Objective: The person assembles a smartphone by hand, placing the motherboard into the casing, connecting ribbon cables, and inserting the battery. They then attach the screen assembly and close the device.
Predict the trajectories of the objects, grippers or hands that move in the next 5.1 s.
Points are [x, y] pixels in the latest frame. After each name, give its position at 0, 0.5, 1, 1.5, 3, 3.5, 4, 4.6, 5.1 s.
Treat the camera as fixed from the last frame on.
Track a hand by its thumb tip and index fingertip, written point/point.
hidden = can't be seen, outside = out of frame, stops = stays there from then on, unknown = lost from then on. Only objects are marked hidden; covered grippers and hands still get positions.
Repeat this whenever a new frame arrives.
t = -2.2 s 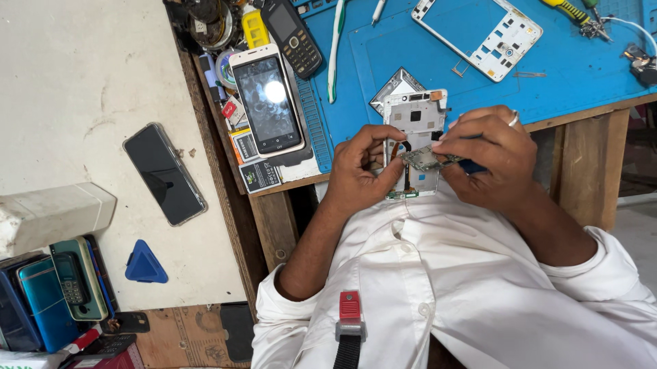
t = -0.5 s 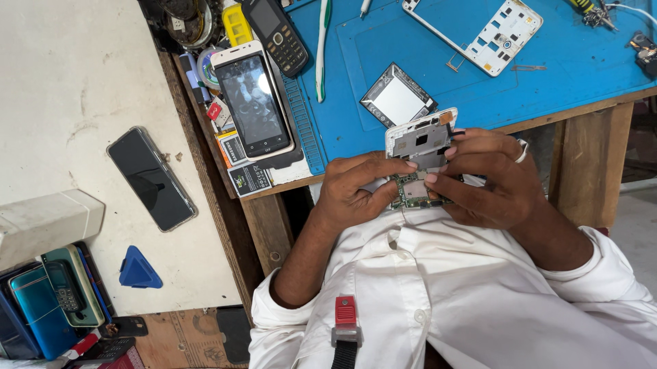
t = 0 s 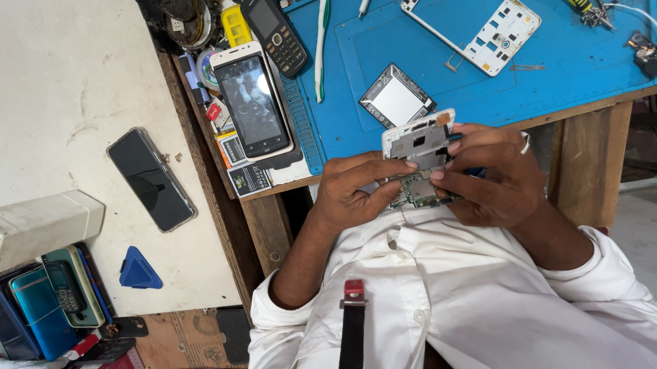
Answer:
white smartphone chassis: [420, 156] [423, 159] [424, 165] [422, 159] [418, 152] [422, 155] [422, 153] [414, 144] [414, 142]
green motherboard: [425, 189] [425, 190] [428, 194] [426, 188] [429, 180] [426, 180] [427, 178] [416, 176] [410, 177]
left hand: [402, 182]/[410, 166] [406, 183]/[412, 167] [407, 187]/[414, 172] [404, 181]/[411, 167] [407, 177]/[409, 158] [407, 179]/[401, 170] [403, 171]/[404, 168] [394, 169]/[396, 138] [387, 171]/[396, 139]
right hand: [431, 181]/[433, 175] [437, 179]/[437, 176] [441, 184]/[440, 181] [443, 179]/[438, 173] [449, 166]/[443, 164] [441, 163]/[438, 168] [448, 159]/[441, 163] [425, 165]/[431, 167] [417, 172]/[424, 177]

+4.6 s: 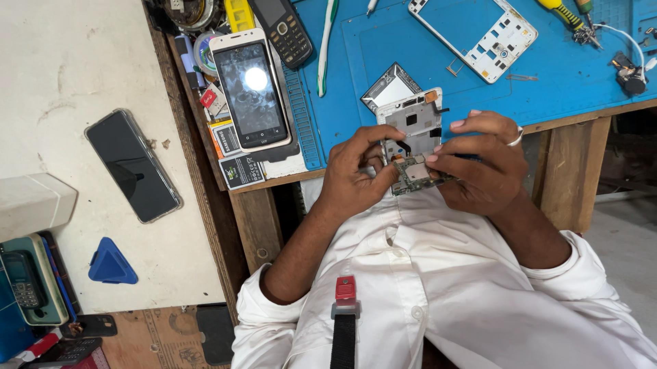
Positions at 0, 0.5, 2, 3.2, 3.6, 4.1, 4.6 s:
white smartphone chassis: [415, 140] [415, 139] [420, 134] [425, 120] [419, 133] [421, 142] [424, 147]
green motherboard: [417, 172] [411, 173] [416, 173] [422, 174] [414, 181] [411, 190] [423, 188]
left hand: [393, 166]/[398, 134] [387, 167]/[398, 135] [402, 161]/[409, 160] [407, 157]/[412, 156] [404, 160]/[410, 162] [402, 168]/[410, 167] [399, 167]/[410, 166]
right hand: [425, 161]/[433, 163] [418, 168]/[425, 173] [431, 166]/[432, 158] [449, 168]/[448, 162] [437, 170]/[435, 167] [433, 177]/[427, 175] [415, 211]/[428, 175]

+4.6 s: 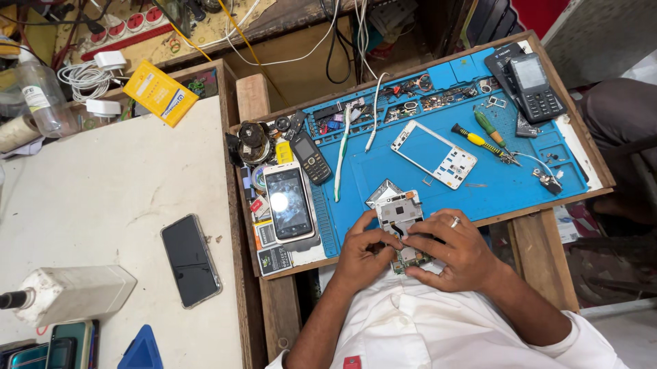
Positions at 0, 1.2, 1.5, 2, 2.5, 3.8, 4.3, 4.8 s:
white smartphone chassis: [404, 228] [397, 214] [397, 215] [395, 221] [394, 226] [392, 230] [396, 226] [398, 231]
green motherboard: [410, 257] [405, 247] [409, 246] [399, 246] [397, 253] [390, 262] [395, 259] [402, 261]
left hand: [392, 248]/[398, 245] [384, 239]/[386, 237] [385, 238]/[387, 236] [383, 247]/[390, 243] [384, 252]/[390, 248] [378, 254]/[386, 250] [382, 254]/[390, 249] [381, 258]/[390, 256]
right hand: [407, 273]/[408, 241] [421, 268]/[413, 235] [420, 270]/[418, 231] [401, 228]/[394, 213] [392, 233]/[387, 223] [396, 249]/[396, 240] [399, 248]/[396, 237] [404, 248]/[396, 240]

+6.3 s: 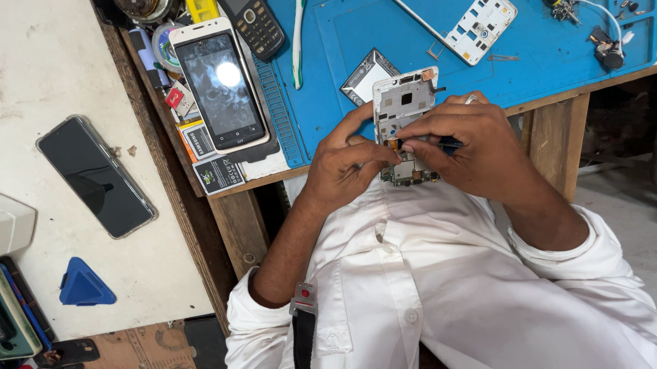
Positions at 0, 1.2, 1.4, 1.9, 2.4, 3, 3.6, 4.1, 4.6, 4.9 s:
white smartphone chassis: [407, 124] [402, 122] [403, 122] [396, 123] [394, 124] [393, 121] [393, 120] [366, 93] [392, 90] [404, 101]
green motherboard: [409, 168] [406, 169] [406, 170] [403, 170] [401, 169] [400, 166] [405, 159] [397, 125] [420, 119] [446, 122]
left hand: [384, 155]/[394, 155] [392, 159]/[395, 158] [391, 159]/[395, 158] [387, 163]/[393, 160] [388, 163]/[390, 162] [386, 158]/[388, 157] [384, 157]/[386, 156] [361, 140]/[370, 137] [395, 153]/[357, 115] [384, 162]/[330, 86]
right hand: [406, 150]/[401, 137] [400, 148]/[399, 140] [402, 148]/[400, 140] [401, 148]/[395, 139] [395, 152]/[389, 136] [391, 144]/[392, 136] [415, 138]/[420, 122] [421, 140]/[434, 122] [441, 114]/[432, 111] [466, 114]/[458, 114]

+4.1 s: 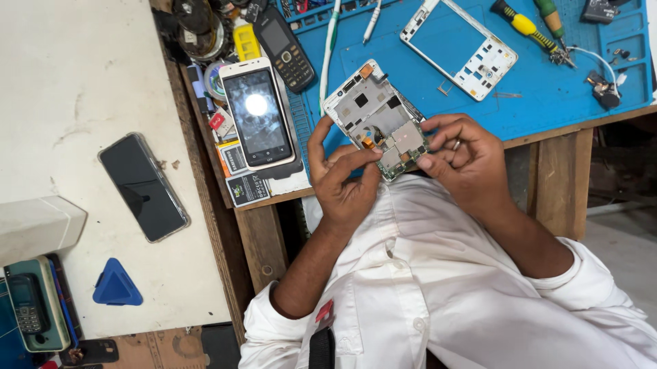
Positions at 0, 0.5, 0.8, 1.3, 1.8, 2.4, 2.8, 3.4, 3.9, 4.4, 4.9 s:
white smartphone chassis: [375, 119] [396, 117] [408, 127] [427, 156] [435, 182] [420, 184] [409, 182] stops
green motherboard: [401, 147] [421, 143] [444, 146] [456, 153] [448, 158] [436, 157] [436, 152] [422, 157] [416, 162] stops
left hand: [370, 159]/[377, 155] [399, 169]/[367, 134] [389, 175]/[345, 109] [413, 170]/[425, 132] [421, 204]/[413, 153] [423, 185]/[420, 114] [418, 199]/[421, 170] [415, 190]/[418, 182] stops
right hand: [422, 161]/[434, 146] [440, 139]/[432, 137] [461, 139]/[455, 140] [467, 149]/[465, 150] [455, 154]/[437, 146] [450, 150]/[443, 139] [450, 149]/[445, 135] [431, 153]/[428, 139] [421, 157]/[419, 141] [418, 160]/[417, 142] [417, 162]/[416, 143]

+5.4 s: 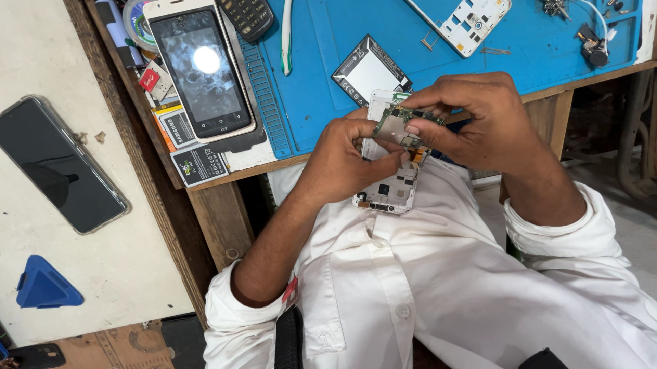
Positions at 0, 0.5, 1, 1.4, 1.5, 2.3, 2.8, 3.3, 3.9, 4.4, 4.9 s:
white smartphone chassis: [390, 154] [391, 153] [390, 152] [390, 150] [389, 150] [389, 149] [394, 141] [397, 123] [394, 114] [391, 106] [387, 98]
green motherboard: [402, 127] [404, 125] [405, 123] [406, 123] [406, 124] [408, 128] [412, 124] [405, 139] [415, 141] [408, 144] [401, 137]
left hand: [406, 161]/[404, 149] [404, 160]/[407, 147] [404, 157]/[407, 145] [404, 156]/[404, 148] [404, 156]/[404, 148] [402, 156]/[402, 143] [406, 154]/[408, 132] [372, 123]/[398, 111] [397, 184]/[398, 87] [381, 160]/[394, 84] [370, 155]/[388, 76]
right hand: [406, 128]/[406, 103] [411, 119]/[409, 100] [413, 118]/[410, 100] [411, 137]/[403, 103] [411, 138]/[403, 103] [409, 151]/[401, 102] [407, 148]/[407, 88] [410, 143]/[416, 127] [430, 135]/[438, 128] [431, 141]/[431, 133] [437, 151]/[424, 140]

